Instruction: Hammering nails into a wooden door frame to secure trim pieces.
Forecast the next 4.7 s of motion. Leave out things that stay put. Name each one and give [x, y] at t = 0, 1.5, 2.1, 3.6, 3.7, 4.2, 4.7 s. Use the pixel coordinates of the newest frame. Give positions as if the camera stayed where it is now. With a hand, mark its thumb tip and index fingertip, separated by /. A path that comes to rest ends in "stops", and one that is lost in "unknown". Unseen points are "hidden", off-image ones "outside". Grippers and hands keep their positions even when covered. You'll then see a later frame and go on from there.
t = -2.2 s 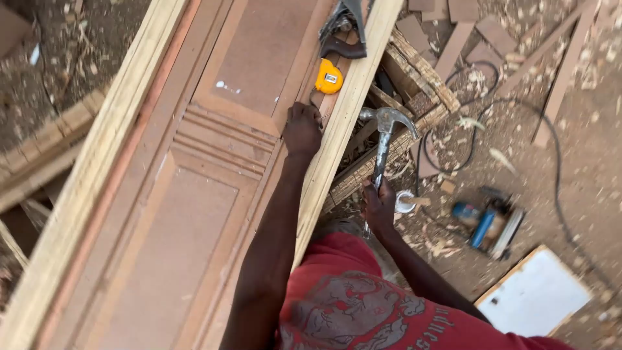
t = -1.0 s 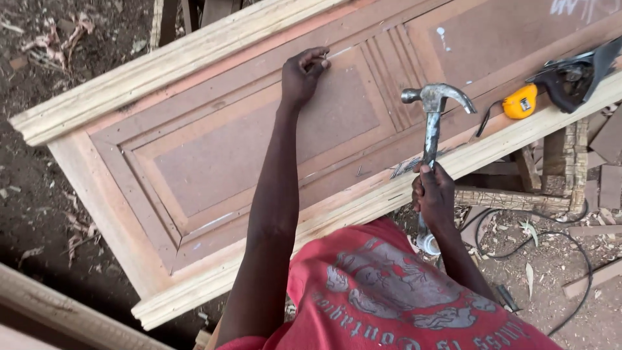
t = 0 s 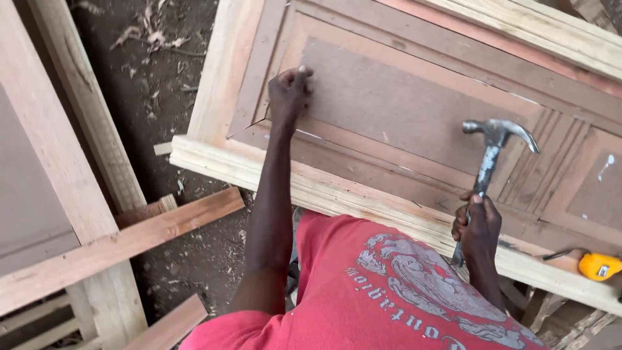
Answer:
metal claw hammer: [488, 165] [376, 48] [385, 147] [371, 107] [326, 117] [404, 150] [471, 208]
long steel nail: [302, 68] [311, 50] [290, 130] [292, 113] [294, 114] [326, 132] [407, 165]
left hand: [304, 69]/[312, 73] [309, 58]/[311, 78] [288, 136]/[290, 145] [293, 117]/[295, 133] [295, 121]/[297, 133] [322, 140]/[322, 149] [400, 171]/[397, 178]
right hand: [477, 197]/[460, 198] [380, 83]/[388, 87] [391, 179]/[384, 190] [333, 145]/[347, 172] [340, 143]/[352, 147] [405, 182]/[394, 192] [457, 237]/[439, 239]

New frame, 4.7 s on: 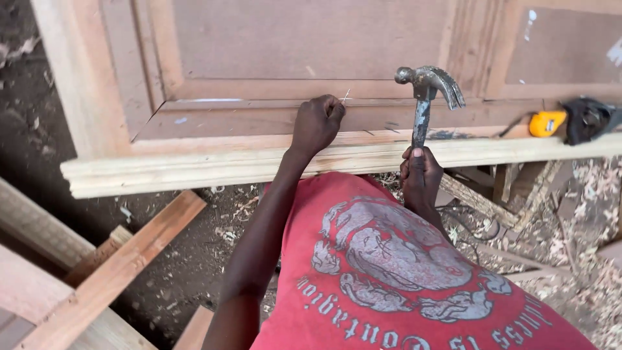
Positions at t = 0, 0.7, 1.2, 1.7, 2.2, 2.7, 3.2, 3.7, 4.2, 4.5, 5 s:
metal claw hammer: [422, 115] [475, 129] [509, 77] [531, 59] [515, 72] [498, 70] [604, 4] [519, 53] [488, 110] [485, 114] [462, 104]
long steel nail: [345, 96] [431, 43] [439, 42] [442, 39] [442, 38] [451, 3] [447, 0] [449, 0] [427, 62] [425, 74] [426, 75]
left hand: [340, 105]/[341, 114] [423, 47]/[409, 59] [426, 47]/[418, 54] [429, 43]/[420, 53] [434, 40]/[422, 55] [441, 11]/[432, 26] [435, 8]/[428, 24] [440, 6]/[432, 22] [422, 61]/[413, 70] [418, 75]/[411, 82] [420, 75]/[412, 82]
right hand: [418, 150]/[402, 158] [460, 158]/[443, 165] [495, 110]/[470, 117] [519, 92]/[492, 103] [500, 100]/[476, 110] [486, 99]/[462, 111] [585, 36]/[542, 45] [503, 78]/[477, 92] [473, 137]/[451, 143] [473, 142]/[450, 148] [456, 129]/[442, 140]

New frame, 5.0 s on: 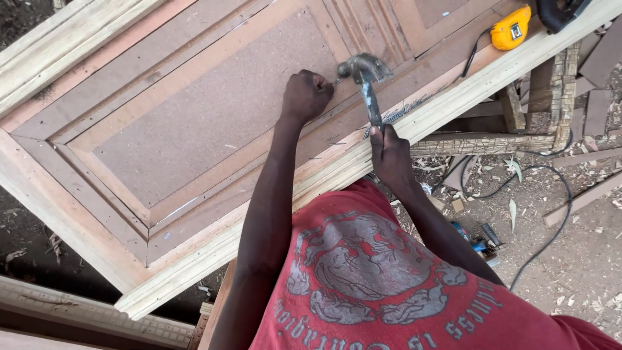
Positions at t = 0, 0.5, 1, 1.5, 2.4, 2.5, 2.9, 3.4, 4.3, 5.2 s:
metal claw hammer: [370, 100] [424, 97] [418, 109] [411, 107] [451, 98] [451, 103] [410, 100] [335, 124] [313, 135] [245, 143]
long steel nail: [335, 82] [337, 81] [341, 154] hidden hidden hidden hidden hidden hidden hidden
small steel nail: hidden hidden hidden hidden hidden hidden [212, 171] [192, 188] [133, 181] [173, 87]
left hand: [329, 86]/[327, 96] [325, 86]/[315, 97] [339, 158]/[338, 149] [295, 169]/[302, 166] [333, 142]/[331, 139] [316, 155]/[329, 136] [213, 172]/[213, 166] [184, 192]/[189, 188] [122, 188]/[121, 182] [155, 89]/[162, 87]
right hand: [374, 129]/[376, 140] [396, 134]/[390, 150] [413, 140]/[402, 153] [404, 140]/[399, 152] [432, 134]/[425, 144] [431, 138]/[425, 147] [397, 141]/[395, 149] [345, 164]/[344, 167] [327, 171]/[327, 172] [255, 172]/[258, 179]

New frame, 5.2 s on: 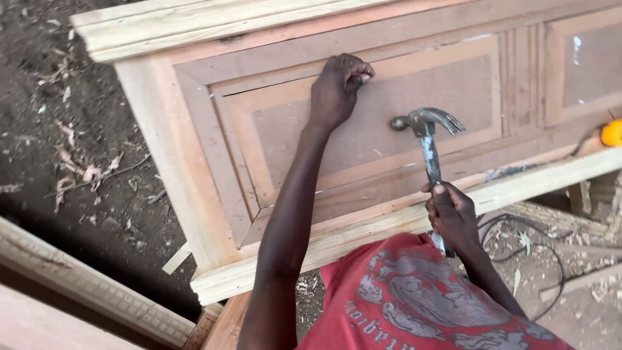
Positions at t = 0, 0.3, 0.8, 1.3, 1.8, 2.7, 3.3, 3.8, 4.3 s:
metal claw hammer: [430, 156] [459, 127] [438, 107] [439, 109] outside [472, 65] [513, 68] [470, 123] [615, 212]
small steel nail: [367, 80] [374, 83] [375, 85] [381, 83] [378, 84] [378, 84] [378, 84] hidden hidden
left hand: [361, 78]/[371, 78] [377, 79]/[381, 80] [380, 79]/[386, 83] [381, 80]/[386, 82] [342, 78]/[358, 59] [347, 67]/[361, 58] [348, 70]/[363, 61] [345, 75]/[363, 63] [499, 176]/[501, 171]
right hand: [438, 186]/[423, 193] [462, 163]/[446, 159] [452, 141]/[450, 106] [450, 143]/[451, 109] [583, 163]/outside [478, 111]/[478, 98] [510, 93]/[498, 111] [464, 158]/[478, 138] [587, 229]/[610, 220]

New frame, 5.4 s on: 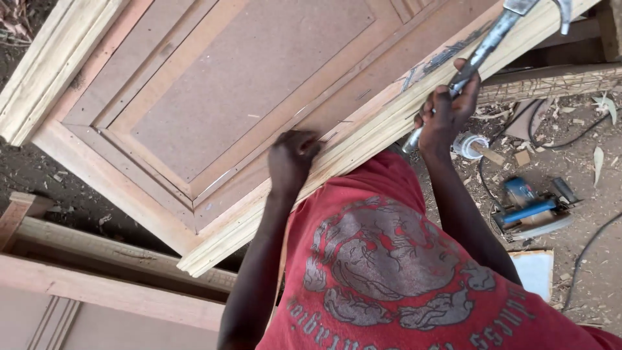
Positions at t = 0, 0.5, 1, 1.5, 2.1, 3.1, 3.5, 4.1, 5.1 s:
metal claw hammer: [488, 46] [467, 36] [327, 53] [217, 70] [206, 28] outside outside outside [294, 172]
long steel nail: [321, 142] [231, 95] [191, 76] [195, 74] [202, 70] [145, 122] [156, 119] [158, 102] hidden
left hand: [318, 141]/[315, 134] [231, 110]/[227, 100] [193, 83]/[203, 87] [196, 80]/[209, 94] [205, 76]/[216, 93] [145, 130]/[157, 132] [155, 122]/[162, 127] [161, 108]/[163, 115] [206, 203]/[195, 196]
right hand: [439, 86]/[458, 63] [421, 86]/[440, 59] [326, 114]/[333, 76] [241, 110]/[238, 66] [226, 73]/[226, 20] [284, 38]/[293, 28] [298, 43]/[298, 27] [308, 38]/[315, 27] [319, 170]/[320, 154]

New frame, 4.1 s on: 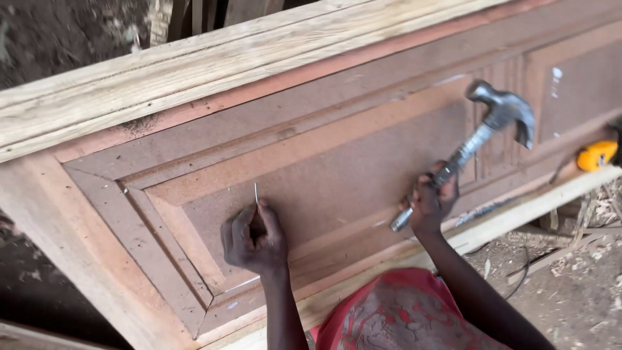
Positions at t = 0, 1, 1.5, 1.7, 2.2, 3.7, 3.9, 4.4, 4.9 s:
metal claw hammer: [472, 146] [380, 299] [398, 300] [398, 300] [398, 300] [398, 300] [374, 299] [395, 295] [398, 282]
small steel nail: hidden hidden hidden hidden hidden hidden [362, 334] [265, 342] [264, 328]
left hand: [258, 200]/[257, 210] [281, 331]/[276, 325] [388, 321]/[391, 317] [423, 288]/[428, 282] [424, 272]/[431, 256] [410, 312]/[412, 308] [362, 333]/[358, 333] [267, 343]/[258, 344] [264, 330]/[263, 332]
right hand: [425, 176]/[435, 170] [408, 302]/[411, 285] [511, 209]/[512, 209] [497, 220]/[493, 213] [485, 211]/[479, 209] [425, 303]/[426, 281] [406, 302]/[404, 284] [419, 306]/[412, 294] [416, 292]/[416, 294]

